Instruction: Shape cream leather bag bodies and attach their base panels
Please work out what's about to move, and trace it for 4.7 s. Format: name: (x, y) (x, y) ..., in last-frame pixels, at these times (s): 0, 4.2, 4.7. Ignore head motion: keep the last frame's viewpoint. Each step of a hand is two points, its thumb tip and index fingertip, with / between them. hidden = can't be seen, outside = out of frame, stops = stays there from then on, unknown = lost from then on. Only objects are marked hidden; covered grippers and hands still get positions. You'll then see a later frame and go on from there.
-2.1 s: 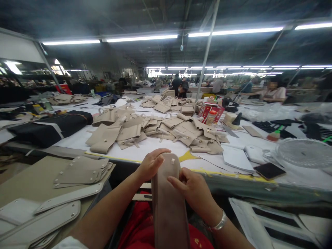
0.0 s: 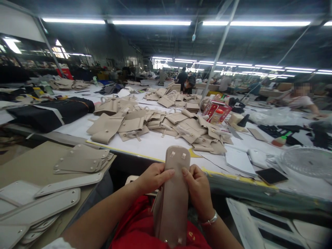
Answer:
stack of beige studded leather panels: (173, 197) (89, 156) (89, 156)
left hand: (174, 171)/(171, 178) (139, 133)/(136, 125) (155, 140)/(155, 133)

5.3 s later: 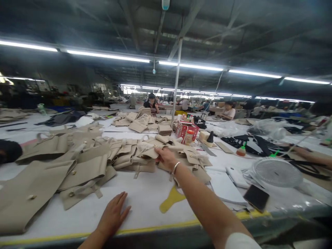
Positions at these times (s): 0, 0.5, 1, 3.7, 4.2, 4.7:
cream leather bag body: (165, 155) (124, 191) outside outside outside outside
left hand: (127, 208)/(127, 195) (141, 199)/(139, 184) unknown
right hand: (155, 149)/(155, 150) (132, 192)/(127, 201) unknown

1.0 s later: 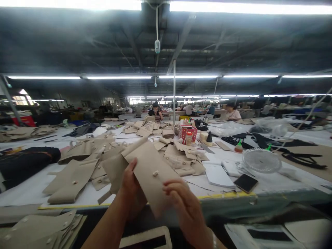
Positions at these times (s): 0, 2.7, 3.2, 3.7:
cream leather bag body: (148, 176) outside (140, 244) (149, 227)
cream slotted shaping frame: (147, 240) outside (138, 246) (148, 228)

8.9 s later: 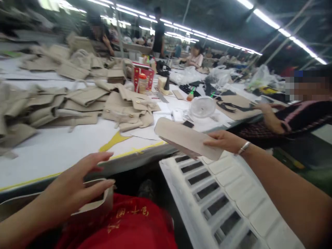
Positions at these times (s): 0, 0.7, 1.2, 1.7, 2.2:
cream leather bag body: (78, 207) outside (28, 237) (31, 233) (44, 226)
cream slotted shaping frame: hidden outside (23, 224) (26, 220) hidden
cream oblong base panel: (187, 138) (17, 163) (45, 189) (48, 192) (39, 202)
left hand: (107, 179)/(107, 150) outside outside outside outside
right hand: (202, 143)/(203, 146) (53, 165)/(61, 159) (65, 180)/(70, 172) (71, 182)/(64, 175) (66, 190)/(55, 186)

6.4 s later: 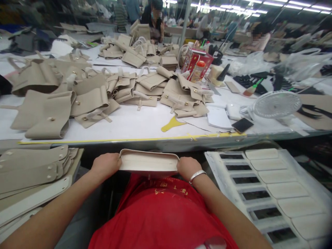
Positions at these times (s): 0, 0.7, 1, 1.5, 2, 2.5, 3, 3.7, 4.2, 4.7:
left hand: (120, 158)/(117, 161) (119, 147)/(116, 163) (120, 156)/(117, 164) (121, 156)/(118, 160) (123, 156)/(119, 163) (125, 152)/(119, 162) (123, 157)/(120, 163) (124, 155)/(117, 159) (123, 153)/(115, 159) (169, 178)/(172, 168)

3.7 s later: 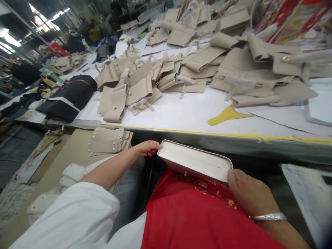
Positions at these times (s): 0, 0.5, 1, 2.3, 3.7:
cream leather bag body: (193, 167) (194, 163) (186, 158) (184, 158) (187, 159)
cream oblong base panel: (195, 160) (196, 160) (185, 157) (184, 156) (187, 157)
left hand: (164, 147)/(157, 149) (163, 145)/(155, 149) (215, 188)/(222, 177) (213, 188)/(216, 174) (164, 144)/(159, 150)
right hand: (234, 180)/(233, 182) (232, 178)/(231, 182) (229, 173)/(231, 180) (224, 167)/(229, 172) (219, 163)/(227, 179)

